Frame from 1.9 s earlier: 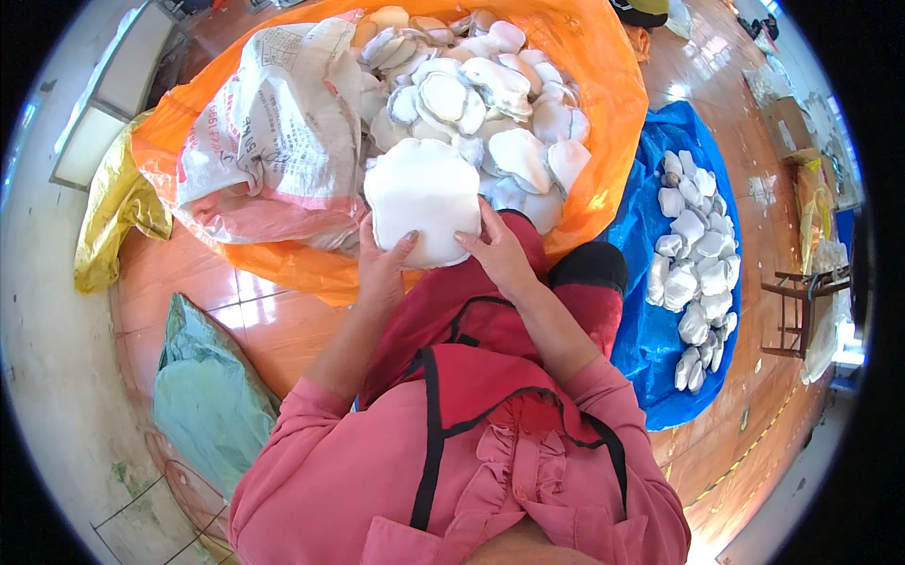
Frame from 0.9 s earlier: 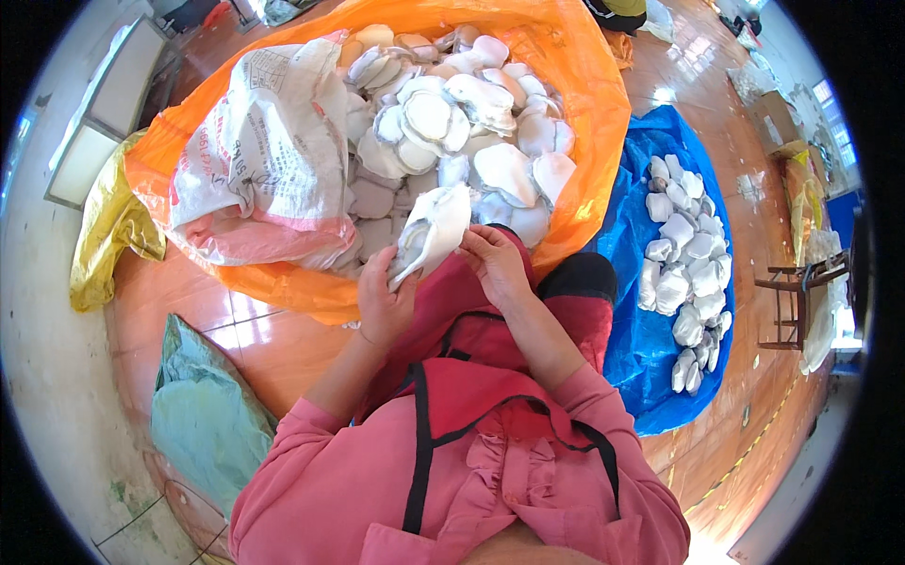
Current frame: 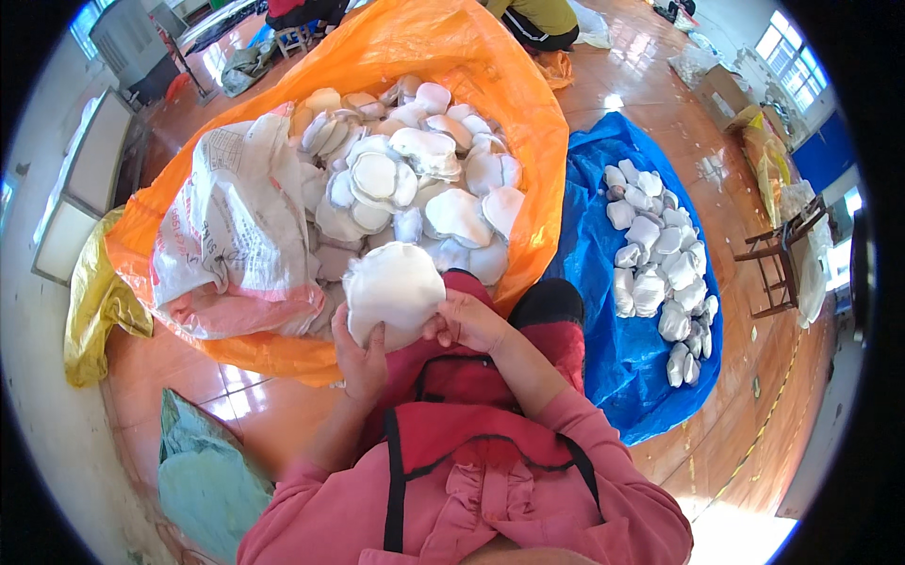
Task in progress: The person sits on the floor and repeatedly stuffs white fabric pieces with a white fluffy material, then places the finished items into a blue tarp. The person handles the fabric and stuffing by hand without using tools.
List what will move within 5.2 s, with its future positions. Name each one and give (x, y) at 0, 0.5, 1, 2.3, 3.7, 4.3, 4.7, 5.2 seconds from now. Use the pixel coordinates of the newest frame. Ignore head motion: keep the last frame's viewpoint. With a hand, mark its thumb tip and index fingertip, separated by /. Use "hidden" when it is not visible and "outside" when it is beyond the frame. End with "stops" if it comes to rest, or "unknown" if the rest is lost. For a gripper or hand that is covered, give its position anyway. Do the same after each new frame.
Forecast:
white padded fabric piece: (393, 294) (420, 337) (433, 354) (448, 393) (448, 327) (447, 342) (444, 337) (456, 358)
left hand: (381, 326)/(349, 304) (380, 313)/(396, 286) (395, 345)/(420, 309) (431, 355)/(431, 347) (437, 332)/(436, 305) (453, 341)/(452, 304) (441, 332)/(433, 301) (449, 363)/(448, 352)
right hand: (439, 300)/(422, 295) (460, 290)/(415, 303) (446, 314)/(422, 335) (428, 348)/(420, 360) (483, 300)/(468, 293) (466, 321)/(462, 313) (479, 304)/(468, 304) (467, 311)/(468, 316)

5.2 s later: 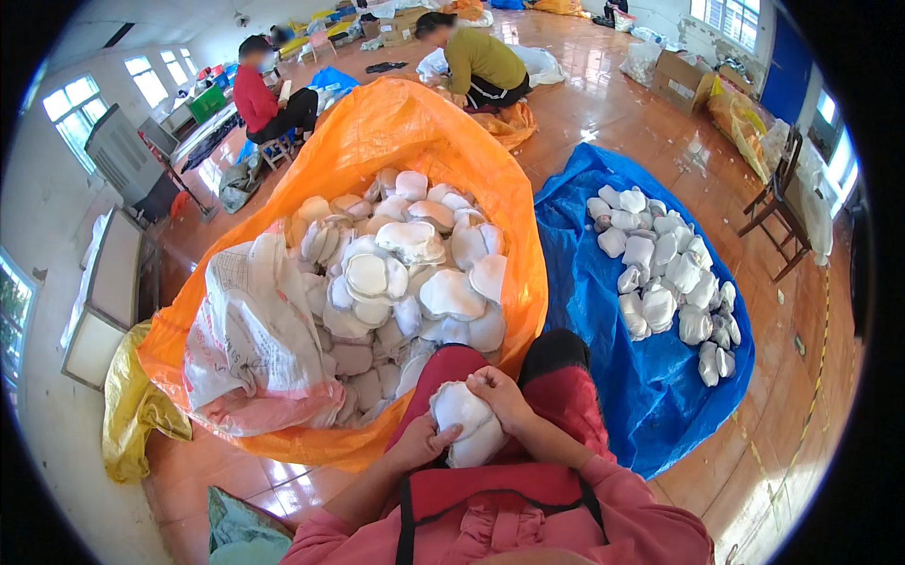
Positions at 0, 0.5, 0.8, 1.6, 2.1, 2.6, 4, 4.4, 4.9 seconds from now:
white padded fabric piece: (467, 422) (448, 429) (448, 433) (457, 441) (460, 443) (462, 448) (454, 455) (451, 454) (454, 464)
left hand: (459, 428)/(459, 419) (425, 427)/(440, 406) (428, 435)/(444, 407) (450, 431)/(461, 417) (455, 436)/(457, 418) (446, 410)/(460, 408) (447, 438)/(454, 420) (448, 445)/(449, 425) (434, 459)/(451, 446)
right hand: (468, 379)/(470, 383) (485, 404)/(469, 391) (483, 422)/(442, 401) (457, 407)/(441, 413) (466, 424)/(459, 422) (482, 433)/(474, 430) (480, 444)/(455, 441) (466, 447)/(457, 440) (482, 476)/(456, 451)

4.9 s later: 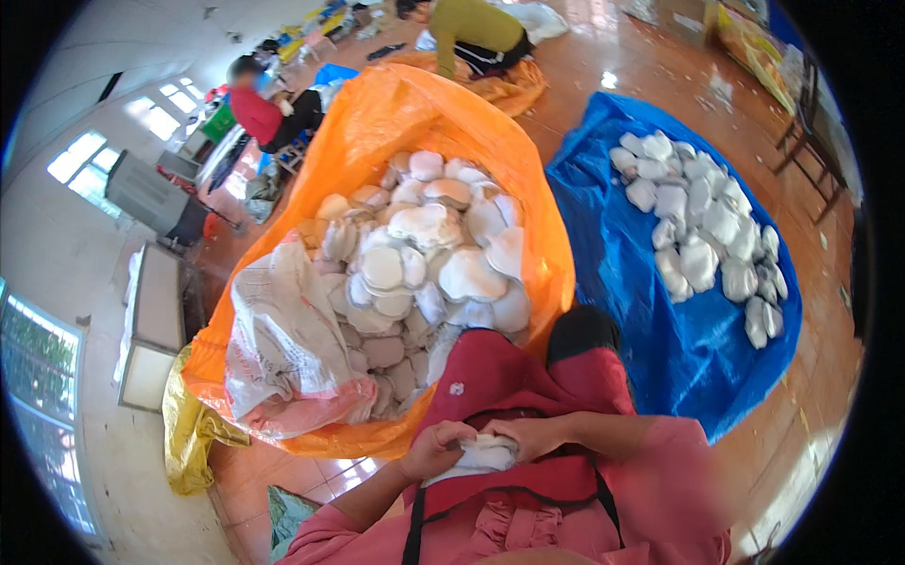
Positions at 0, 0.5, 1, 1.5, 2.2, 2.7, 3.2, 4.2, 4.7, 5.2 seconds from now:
white padded fabric piece: (478, 455) (472, 455) (469, 451) (478, 436) (490, 436) (493, 436) (482, 440) (493, 438) (496, 432) (495, 429)
left hand: (459, 450)/(473, 437) (451, 451)/(462, 433) (429, 450)/(458, 418) (464, 440)/(466, 403) (460, 428)/(468, 401) (484, 440)/(472, 419) (471, 453)/(460, 428) (481, 454)/(468, 437) (486, 445)/(475, 429) (486, 445)/(484, 417)
right hand: (506, 467)/(481, 441) (494, 472)/(476, 445) (487, 469)/(479, 437) (490, 440)/(490, 417) (491, 436)/(490, 414) (491, 435)/(489, 415) (511, 458)/(490, 431) (508, 459)/(492, 430) (512, 449)/(501, 420) (511, 443)/(500, 415)

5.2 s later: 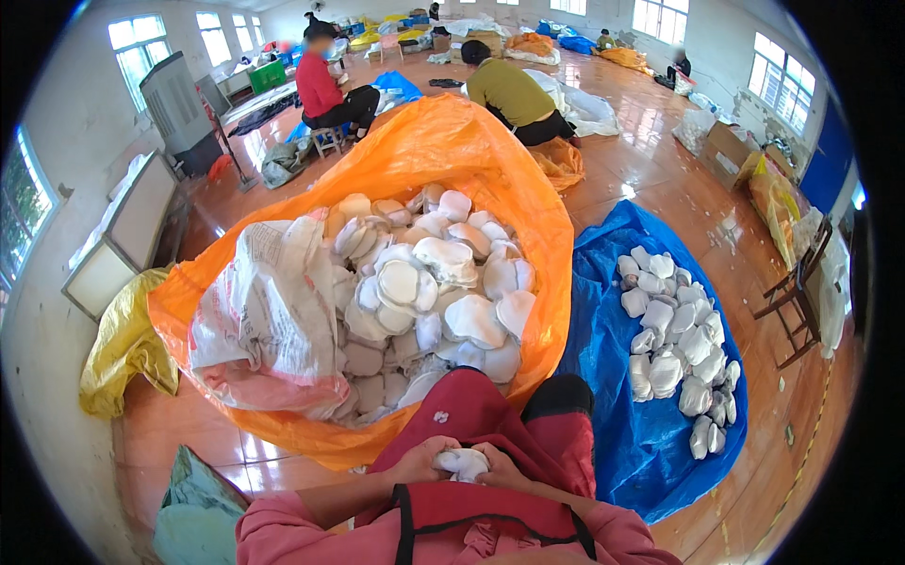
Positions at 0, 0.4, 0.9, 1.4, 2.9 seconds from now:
white padded fabric piece: (462, 463) (456, 432) (460, 435) (463, 442) (466, 429)
left hand: (454, 475)/(459, 448) (441, 419)/(453, 404) (451, 445)/(454, 419) (455, 445)/(464, 426) (450, 423)/(453, 413)
right hand: (470, 481)/(467, 452) (455, 429)/(465, 409) (458, 429)/(463, 414) (467, 434)/(471, 422) (460, 416)/(468, 406)

